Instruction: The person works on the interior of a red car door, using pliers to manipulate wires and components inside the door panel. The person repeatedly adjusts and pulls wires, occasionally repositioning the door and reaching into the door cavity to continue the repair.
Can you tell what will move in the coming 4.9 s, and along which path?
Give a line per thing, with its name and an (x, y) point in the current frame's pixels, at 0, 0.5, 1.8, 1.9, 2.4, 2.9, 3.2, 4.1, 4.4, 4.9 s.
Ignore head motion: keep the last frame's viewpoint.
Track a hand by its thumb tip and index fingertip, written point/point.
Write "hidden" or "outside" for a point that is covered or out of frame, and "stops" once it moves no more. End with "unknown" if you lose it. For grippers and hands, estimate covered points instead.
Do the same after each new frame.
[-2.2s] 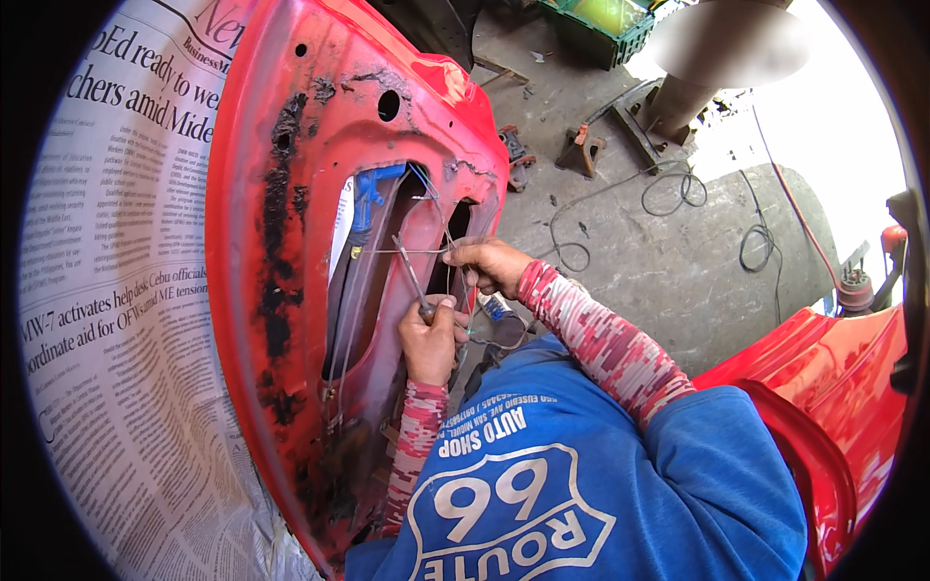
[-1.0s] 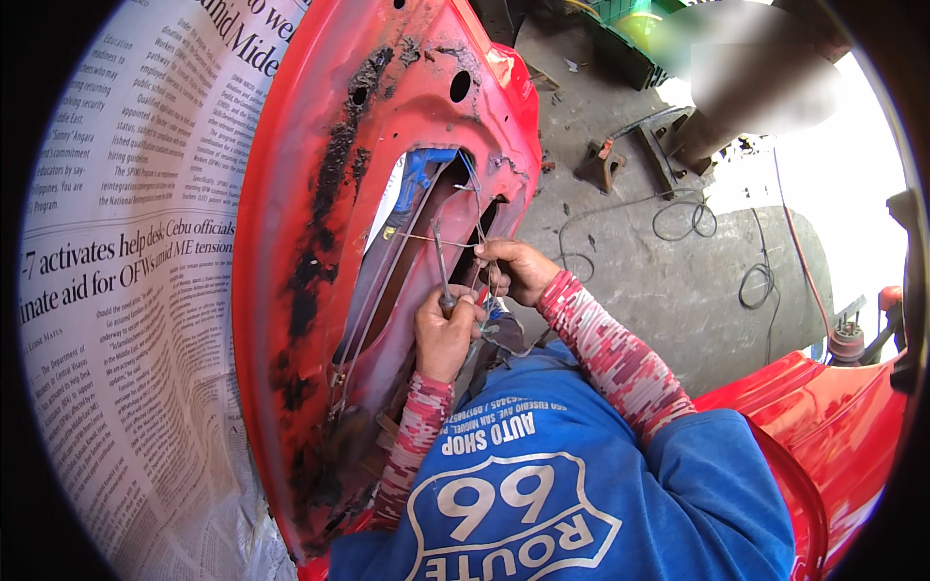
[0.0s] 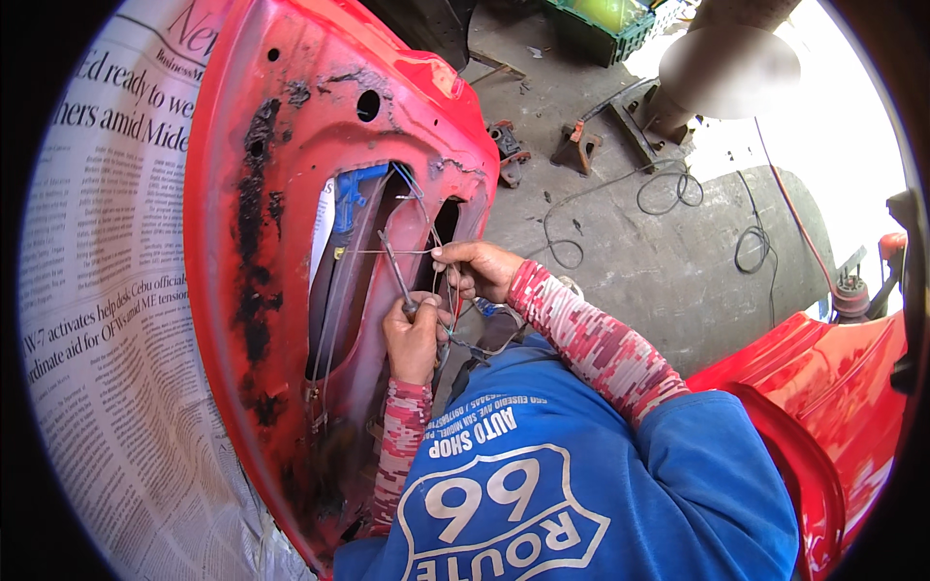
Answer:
screwdriver with amber handle: (400, 282) (411, 279) (408, 284) (406, 284) (402, 284) (433, 284) (433, 288) (429, 293) (433, 296) (428, 286)
red car door: (323, 276) (323, 276) (323, 276) (323, 276) (323, 276) (323, 276) (323, 276) (323, 276) (345, 263) (355, 240)
left hand: (431, 298)/(437, 300) (436, 293)/(441, 299) (437, 304)/(442, 304) (437, 304)/(444, 305) (433, 301)/(439, 302) (448, 301)/(442, 301) (450, 303)/(445, 307) (442, 306)/(438, 312) (452, 305)/(448, 304) (443, 296)/(439, 294)
right hand: (436, 252)/(440, 267) (447, 267)/(444, 274) (436, 257)/(435, 267) (437, 255)/(436, 267) (436, 250)/(436, 266) (453, 259)/(446, 264) (451, 279)/(448, 273) (449, 297)/(449, 300) (477, 203)/(480, 225) (438, 288)/(443, 285)

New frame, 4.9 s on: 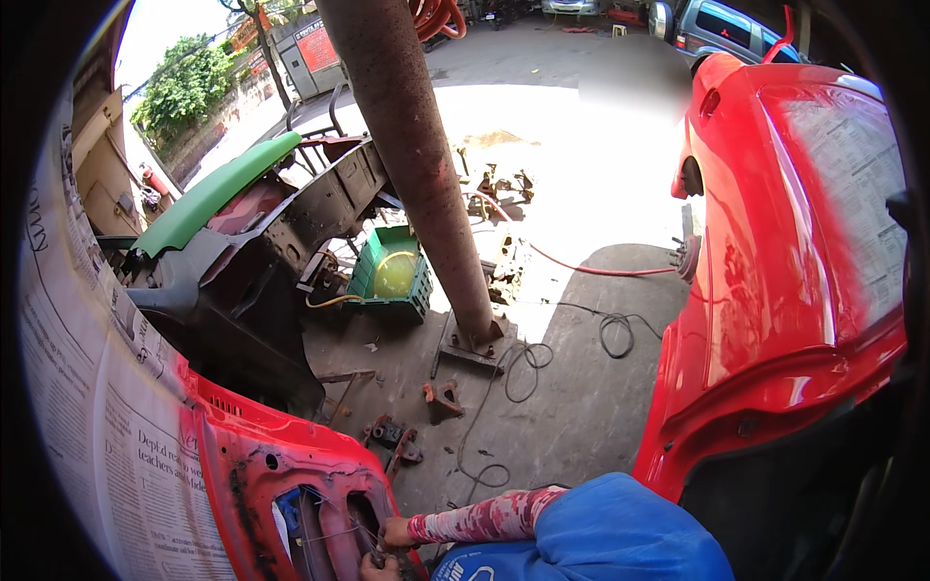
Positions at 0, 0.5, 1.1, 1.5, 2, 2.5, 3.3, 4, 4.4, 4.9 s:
screwdriver with amber handle: (375, 552) (367, 552) (360, 554) (360, 553) (372, 554) (372, 552) (373, 551) (375, 551) (363, 550) (394, 550)
red car door: (298, 530) (299, 530) (299, 564) stops
left hand: (389, 554)/(386, 554) (386, 556)/(384, 554) (384, 558)/(385, 561) (386, 557)/(385, 558) (394, 558)/(392, 559) (392, 557)/(392, 560) (395, 558)/(394, 559) (397, 556)/(396, 559) (381, 556)/(387, 556) (406, 561)/(408, 557)
right hand: (380, 549)/(385, 547) (373, 531)/(378, 533) (380, 538)/(374, 539) (386, 546)/(382, 543) (390, 542)/(392, 539) (394, 542)/(398, 540) (391, 546)/(388, 546) (388, 550)/(389, 549) (395, 545)/(394, 542) (422, 516)/(420, 514)

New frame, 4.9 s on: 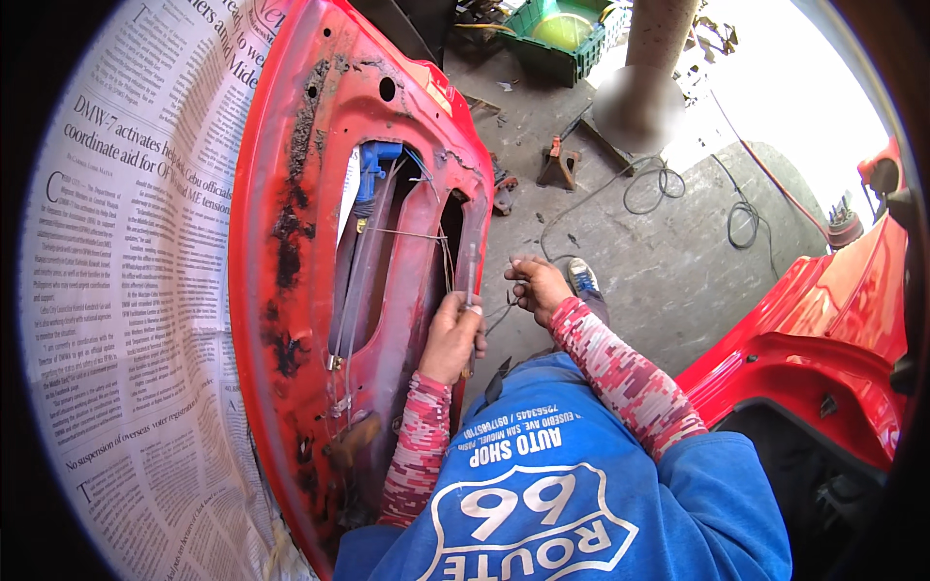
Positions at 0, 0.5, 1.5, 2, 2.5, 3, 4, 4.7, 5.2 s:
screwdriver with amber handle: (471, 288) (466, 318) (501, 314) (543, 365) (578, 449) hidden hidden (668, 476) (668, 476)
door wiring harness: (462, 301) (457, 304) (466, 249) (480, 245) (479, 210) (462, 187) (449, 182) (442, 172) (439, 172)
red car door: (341, 261) (341, 261) (365, 287) (382, 320) (379, 362) (360, 390) stops
left hand: (479, 308)/(481, 304) (465, 344)/(473, 332) (503, 328)/(504, 332) (550, 370)/(554, 378) (587, 436)/(594, 434) (600, 452)/(605, 445) (645, 466)/(651, 465) (619, 476)/(623, 471) (613, 470)/(623, 464)
right hand: (518, 261)/(512, 259) (496, 265)/(496, 269) (455, 239)/(464, 246) (473, 233)/(478, 231) (472, 196)/(467, 195) (445, 184)/(447, 179) (446, 183)/(452, 191) (433, 169)/(439, 175) (459, 175)/(455, 167)

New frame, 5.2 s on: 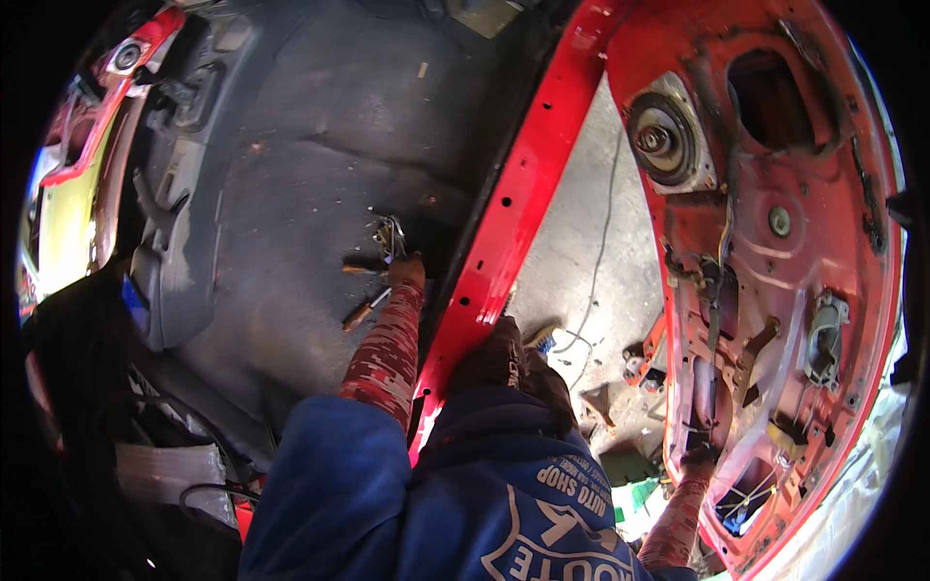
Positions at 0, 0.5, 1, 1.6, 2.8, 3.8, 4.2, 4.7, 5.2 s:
green-handled pliers: (400, 245) (419, 275) (620, 443) (645, 503) (613, 457) (505, 441) (445, 431) (518, 408) (564, 418)
door wiring harness: (703, 449) (699, 429) (688, 438) (701, 468) (695, 446) (709, 443) stops
left hand: (418, 251)/(411, 258) (438, 286)/(428, 297) (580, 416)/(567, 399) (614, 465)/(622, 454) (587, 421)/(579, 421) (492, 415)/(492, 400) (449, 399)/(453, 396) (525, 398)/(520, 391) (540, 413)/(529, 405)
right hand: (691, 452)/(693, 453) (707, 420)/(700, 418) (700, 443)/(687, 443) (696, 476)/(692, 472) (705, 466)/(700, 450) (729, 461)/(718, 447) (738, 455)/(725, 453) (739, 456)/(726, 456) (733, 462)/(713, 461)

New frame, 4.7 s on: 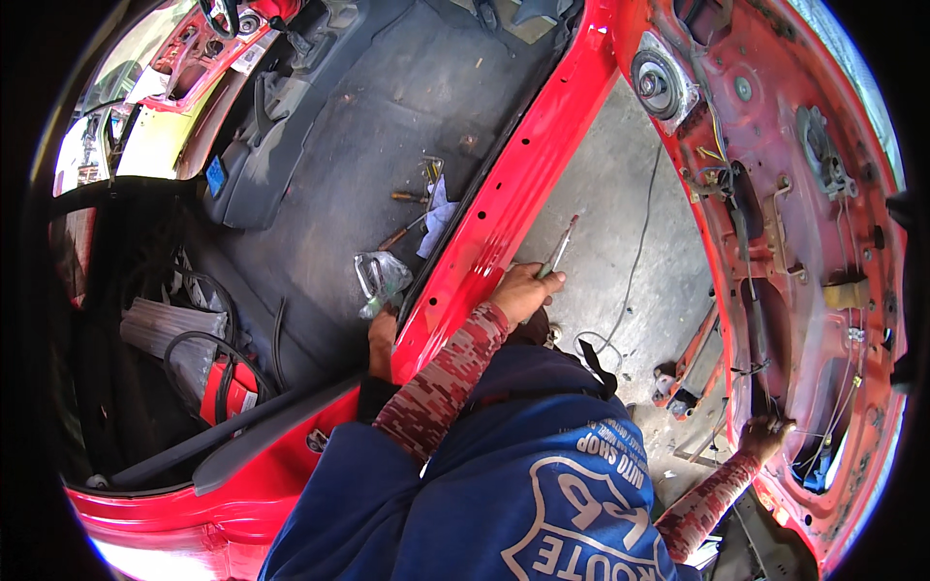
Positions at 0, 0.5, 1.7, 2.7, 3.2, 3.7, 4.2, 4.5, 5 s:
green-handled pliers: (557, 254) (592, 251) (430, 296) (482, 359) (502, 403) (518, 438) (530, 465) (554, 453) (570, 449)
left hand: (563, 277)/(559, 283) (579, 280)/(567, 285) (445, 294)/(453, 300) (502, 358)/(507, 361) (538, 418)/(550, 423) (613, 440)/(613, 444) (535, 460)/(548, 461) (558, 449)/(570, 451) (576, 443)/(582, 444)
right hand: (795, 422)/(781, 422) (789, 429)/(767, 431) (793, 337)/(784, 337) (516, 213)/(518, 213) (461, 275)/(463, 273) (632, 229)/(633, 228) (648, 242)/(649, 241) (656, 242)/(657, 242) (549, 238)/(550, 232)

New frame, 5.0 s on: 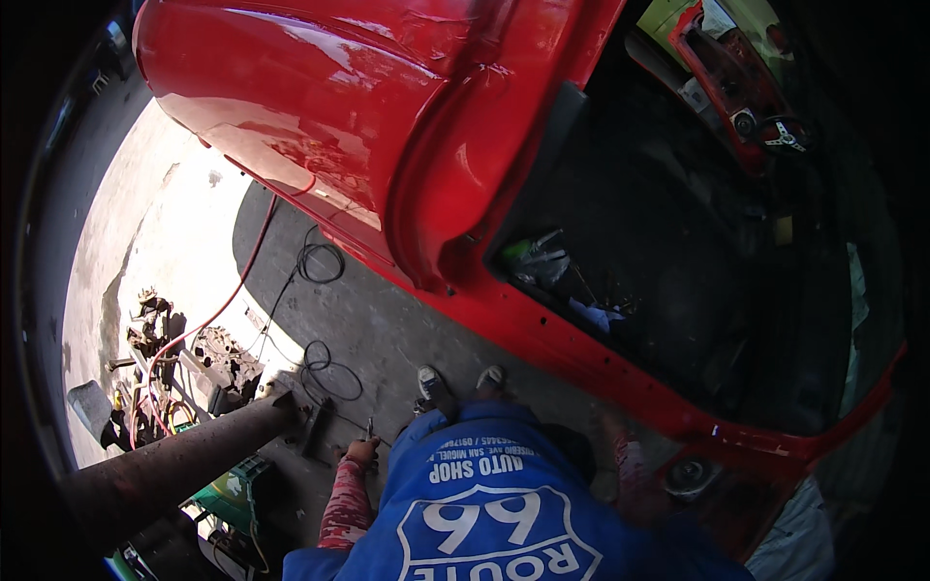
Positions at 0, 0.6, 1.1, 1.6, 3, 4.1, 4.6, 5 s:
green-handled pliers: (369, 434) (403, 488) (485, 489) (467, 479) (484, 478) (474, 469) stops
left hand: (381, 441)/(375, 444) (411, 487)/(418, 492) (492, 488)/(494, 495) (476, 478)/(479, 484) (494, 474)/(498, 483) (469, 449)/(478, 461) (469, 451)/(478, 463) (474, 464)/(481, 475)
right hand: (591, 407)/(590, 405) (528, 276)/(536, 261) (566, 252)/(568, 258) (578, 238)/(578, 244) (525, 194)/(525, 203) (519, 191)/(514, 201) (522, 188)/(514, 197) (523, 177)/(511, 184)

